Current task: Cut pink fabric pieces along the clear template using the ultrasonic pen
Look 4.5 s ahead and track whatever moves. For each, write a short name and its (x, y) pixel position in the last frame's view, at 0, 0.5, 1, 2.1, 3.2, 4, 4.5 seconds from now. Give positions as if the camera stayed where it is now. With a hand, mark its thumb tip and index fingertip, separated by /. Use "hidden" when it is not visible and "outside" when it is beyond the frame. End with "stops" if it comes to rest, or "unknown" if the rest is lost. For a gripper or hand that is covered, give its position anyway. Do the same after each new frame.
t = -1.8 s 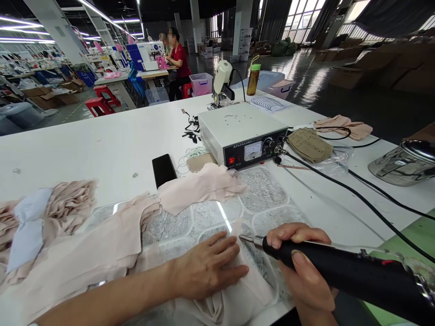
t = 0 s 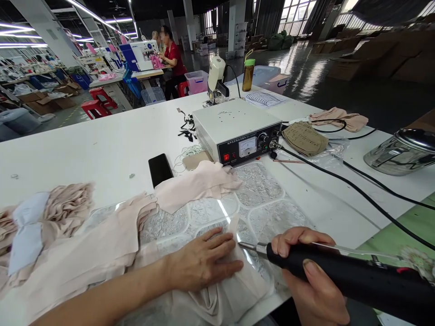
left hand: (232, 272)/(242, 264) (232, 268)/(239, 260) (242, 251)/(240, 254) (242, 255)/(239, 253) stops
right hand: (306, 254)/(305, 243) (307, 252)/(304, 244) (311, 255)/(309, 245) (324, 255)/(319, 247) (320, 256)/(314, 250) (310, 257)/(308, 255) (298, 252)/(299, 252)

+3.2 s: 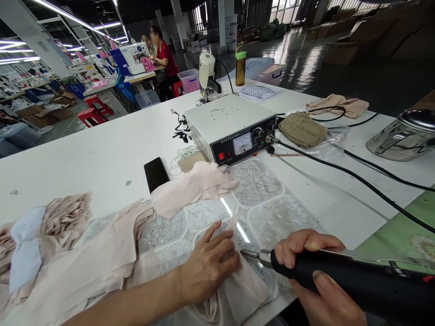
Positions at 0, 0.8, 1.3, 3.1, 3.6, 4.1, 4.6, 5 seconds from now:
black ultrasonic cutting pen: (352, 278) (345, 281) (339, 276) (325, 254) stops
pale pink fabric piece: (230, 290) (230, 290) (231, 288) (230, 287) (146, 323) (119, 323) outside (123, 320)
left hand: (240, 260)/(239, 259) (239, 259)/(237, 259) (239, 258)/(236, 258) (219, 286)/(218, 289) (167, 282)/(172, 264) outside outside outside
right hand: (320, 262)/(314, 255) (309, 264)/(307, 260) (297, 257)/(298, 257) (259, 297)/(249, 282) (203, 262)/(208, 262) (162, 316)/outside (177, 320)/outside outside/(142, 325)

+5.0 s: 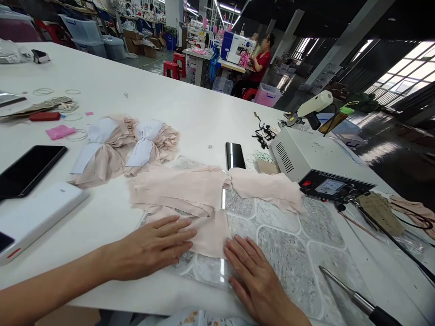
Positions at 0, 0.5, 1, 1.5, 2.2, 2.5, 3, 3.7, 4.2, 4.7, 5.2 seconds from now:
black ultrasonic cutting pen: (387, 320) (387, 320) (387, 320) (387, 320) (387, 320) (387, 320) (387, 320) (387, 320) (387, 320) outside outside
pale pink fabric piece: (204, 235) (203, 237) (210, 226) (191, 192) (189, 192) (178, 181) stops
pale pink fabric piece: (266, 187) (266, 187) (266, 187) (266, 187) (266, 187) (266, 187) (270, 186) (251, 245) (245, 256) (253, 257) (250, 256)
left hand: (178, 252)/(193, 246) (170, 244)/(186, 241) (180, 211)/(179, 221) (168, 171)/(170, 177) (181, 195)/(189, 180) (228, 201)/(231, 194) (253, 188)/(253, 181) (216, 251)/(218, 260) (289, 275)/(305, 283) (288, 280)/(299, 278) (289, 279)/(297, 276)
right hand: (237, 274)/(225, 251) (252, 273)/(241, 261) (262, 232)/(256, 241) (233, 178)/(227, 181) (241, 201)/(235, 189) (275, 222)/(269, 217) (297, 234)/(289, 223) (308, 264)/(287, 240) outside/(363, 325) outside outside

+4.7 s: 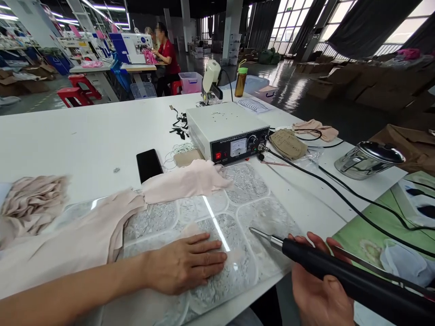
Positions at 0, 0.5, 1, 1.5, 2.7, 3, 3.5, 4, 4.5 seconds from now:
black ultrasonic cutting pen: (350, 278) (340, 272) (338, 276) (327, 271) (298, 264) (287, 263) (293, 280) (289, 283) (325, 294)
pale pink fabric piece: (163, 290) (158, 279) (155, 281) (152, 281) (140, 287) (138, 289) (137, 294) (136, 297) (130, 312)
left hand: (209, 284)/(225, 268) (209, 282)/(224, 267) (209, 283)/(223, 268) (208, 282)/(224, 268) (209, 282)/(223, 269) (208, 282)/(223, 268) (208, 282)/(223, 269) (208, 282)/(223, 270) (211, 274)/(224, 260)
right hand: (329, 265)/(327, 241) (336, 263)/(334, 240) (340, 274)/(328, 256) (329, 268)/(323, 256) (304, 260)/(305, 255) (291, 257)/(290, 254) (302, 273)/(302, 270) (295, 274)/(296, 272) (302, 269)/(307, 261)

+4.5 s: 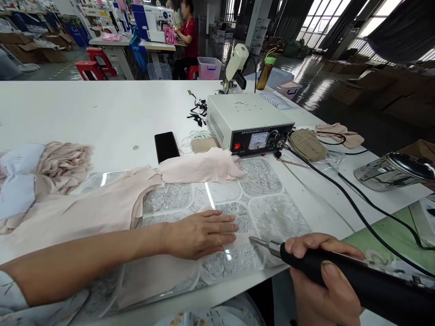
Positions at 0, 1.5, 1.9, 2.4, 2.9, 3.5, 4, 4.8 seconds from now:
black ultrasonic cutting pen: (353, 278) (394, 260) (382, 254) (382, 250) (373, 246) (357, 264) (351, 261) (335, 261)
pale pink fabric piece: (173, 263) (191, 239) (186, 237) (186, 237) (183, 239) (181, 245) stops
left hand: (224, 251)/(235, 242) (222, 239)/(229, 237) (222, 241)/(226, 238) (221, 241)/(227, 238) (219, 240)/(227, 237) (219, 240)/(224, 241) (219, 241)/(224, 243) (221, 242)/(225, 246)
right hand: (320, 259)/(326, 252) (328, 230)/(327, 225) (326, 229)/(327, 222) (327, 227)/(324, 219) (325, 227)/(323, 219) (318, 245)/(315, 233) (309, 241)/(310, 235) (301, 246)/(303, 242)

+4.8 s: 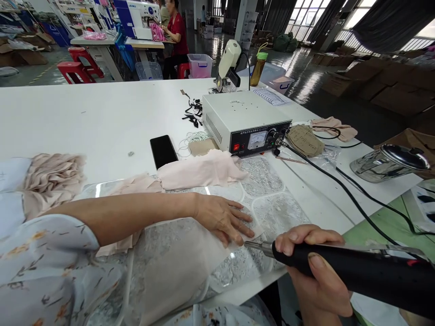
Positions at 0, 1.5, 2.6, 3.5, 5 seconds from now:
black ultrasonic cutting pen: (350, 267) (335, 282) outside (408, 301) (377, 259)
pale pink fabric piece: (187, 255) (184, 256) (205, 249) (220, 257) (229, 252)
left hand: (228, 248)/(233, 252) (231, 250)/(232, 252) (231, 250)/(242, 230) (230, 264)/(246, 246) (245, 257)/(243, 249)
right hand: (314, 252)/(315, 247) (294, 261)/(294, 258) (412, 315)/(394, 293) (356, 274)/(355, 259) (344, 242)/(339, 232)

